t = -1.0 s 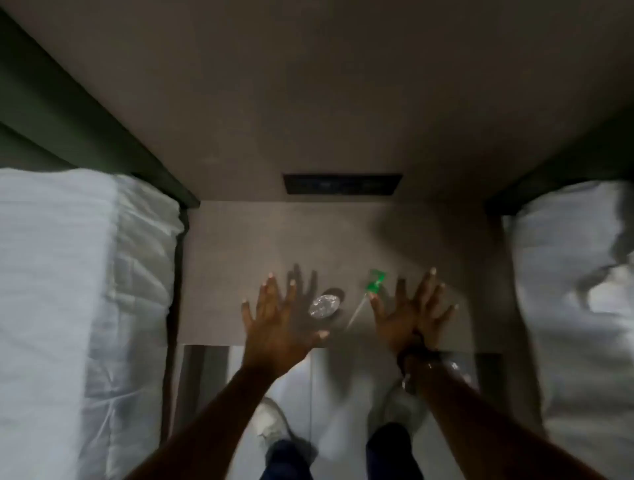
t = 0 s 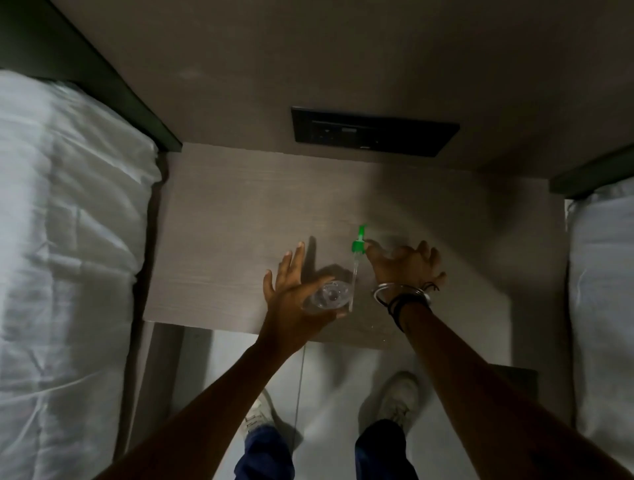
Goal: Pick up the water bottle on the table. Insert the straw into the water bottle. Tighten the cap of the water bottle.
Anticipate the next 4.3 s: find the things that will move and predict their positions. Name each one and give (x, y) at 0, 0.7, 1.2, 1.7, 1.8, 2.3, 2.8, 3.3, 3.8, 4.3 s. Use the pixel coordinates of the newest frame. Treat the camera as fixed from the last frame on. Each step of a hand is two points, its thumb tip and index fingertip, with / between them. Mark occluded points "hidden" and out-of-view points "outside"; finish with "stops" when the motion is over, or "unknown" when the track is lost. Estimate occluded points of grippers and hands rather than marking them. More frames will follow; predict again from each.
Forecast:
green pump cap with straw: (359, 247) (390, 214) (364, 247) (337, 296) (336, 296) (339, 287) (343, 295) (341, 298) (342, 294) (342, 282)
left hand: (346, 307)/(331, 277) (345, 308)/(331, 276) (345, 312)/(335, 269) (343, 307)/(336, 272) (341, 308)/(335, 275) (343, 306)/(333, 276) (341, 298)/(337, 272) (342, 308)/(332, 274) (340, 288)/(323, 259) (346, 303)/(337, 274)
right hand: (367, 243)/(394, 252) (378, 221)/(383, 213) (349, 262)/(360, 240) (327, 308)/(341, 263) (327, 304)/(332, 265) (319, 307)/(337, 281) (308, 305)/(337, 261) (333, 307)/(335, 279) (317, 298)/(336, 286) (329, 300)/(332, 273)

